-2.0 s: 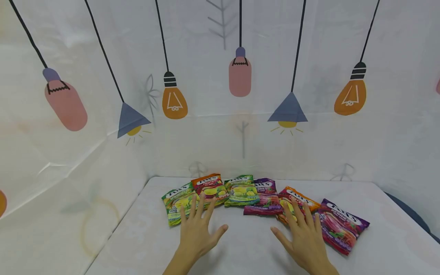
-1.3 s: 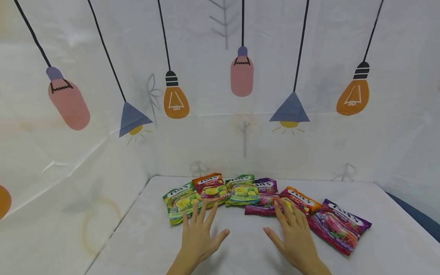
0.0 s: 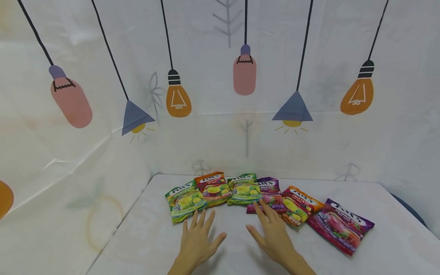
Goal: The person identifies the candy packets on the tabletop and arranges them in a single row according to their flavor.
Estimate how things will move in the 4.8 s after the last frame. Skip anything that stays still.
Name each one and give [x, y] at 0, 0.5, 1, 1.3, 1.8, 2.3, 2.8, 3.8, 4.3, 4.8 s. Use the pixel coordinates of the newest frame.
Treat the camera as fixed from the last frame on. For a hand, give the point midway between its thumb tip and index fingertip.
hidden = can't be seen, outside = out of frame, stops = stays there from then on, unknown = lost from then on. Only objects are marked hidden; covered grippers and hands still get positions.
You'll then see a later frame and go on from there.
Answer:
left hand: [220, 226] [222, 227] [215, 229] [211, 233] [204, 228] [193, 226] [184, 221] [172, 220] stops
right hand: [252, 217] [246, 217] [236, 216] [234, 215] [224, 216] [219, 215] [215, 211] [206, 205] [203, 203] [202, 203]

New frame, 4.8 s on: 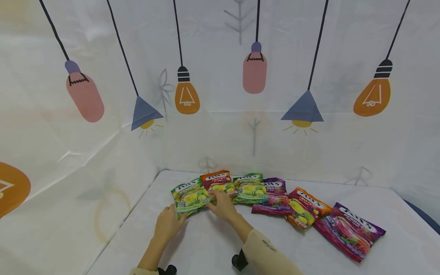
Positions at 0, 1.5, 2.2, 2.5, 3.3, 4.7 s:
green Fox's candy packet: [191, 197] [183, 211] [171, 218] [169, 219] [157, 225] [154, 229]
left hand: [178, 214] [165, 221] [150, 223] [147, 225] [134, 229] [129, 240]
right hand: [207, 201] [193, 221] [179, 231] [178, 238] [170, 247] [162, 253]

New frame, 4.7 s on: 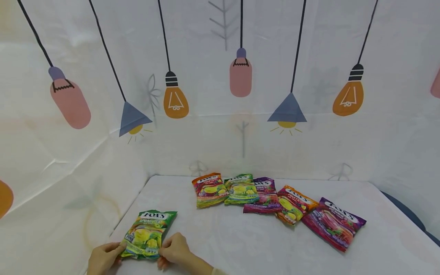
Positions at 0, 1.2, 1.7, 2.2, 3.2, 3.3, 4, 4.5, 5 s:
right hand: [156, 259] [156, 260] [153, 258] [151, 255] [176, 237] [179, 236] [197, 223] [211, 216] [224, 210]

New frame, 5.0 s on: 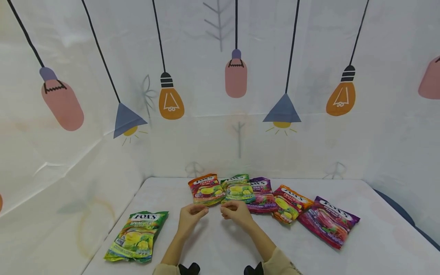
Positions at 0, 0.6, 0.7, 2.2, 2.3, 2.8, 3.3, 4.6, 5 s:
green Fox's candy packet: [237, 189] [237, 189] [237, 189] [237, 190] [236, 191] [237, 195] [237, 198] [237, 202] [236, 205]
left hand: [207, 210] [218, 206] [220, 205] [225, 204] [225, 204] [228, 206] [226, 210] [224, 217] [223, 219]
right hand: [221, 210] [236, 205] [238, 204] [253, 196] [253, 197] [251, 201] [251, 202] [251, 210] [251, 212]

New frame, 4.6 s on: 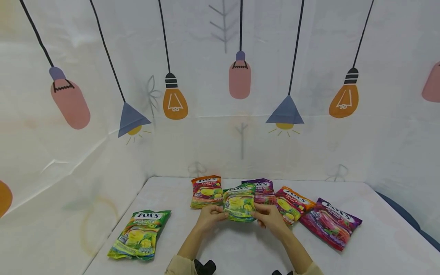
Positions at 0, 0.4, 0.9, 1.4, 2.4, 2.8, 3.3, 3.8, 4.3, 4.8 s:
green Fox's candy packet: [239, 202] [238, 204] [236, 207] [234, 212] [221, 219] [213, 219] [202, 221] [193, 224] [187, 229] [184, 231]
left hand: [226, 217] [225, 219] [223, 223] [219, 227] [205, 233] [195, 235] [185, 237] [177, 238] [169, 241] [165, 242]
right hand: [253, 210] [253, 212] [251, 217] [248, 222] [233, 230] [224, 231] [213, 232] [204, 234] [197, 239] [193, 242]

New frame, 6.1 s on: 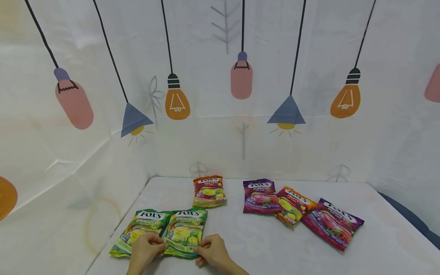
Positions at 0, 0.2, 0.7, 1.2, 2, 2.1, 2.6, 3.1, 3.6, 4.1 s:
left hand: [164, 250] [164, 250] [163, 250] [163, 250] [161, 254] [161, 255] [161, 255] [159, 252] [167, 238] [180, 235]
right hand: [194, 256] [194, 256] [194, 257] [196, 258] [197, 259] [197, 259] [196, 260] [197, 258] [197, 249] [207, 245]

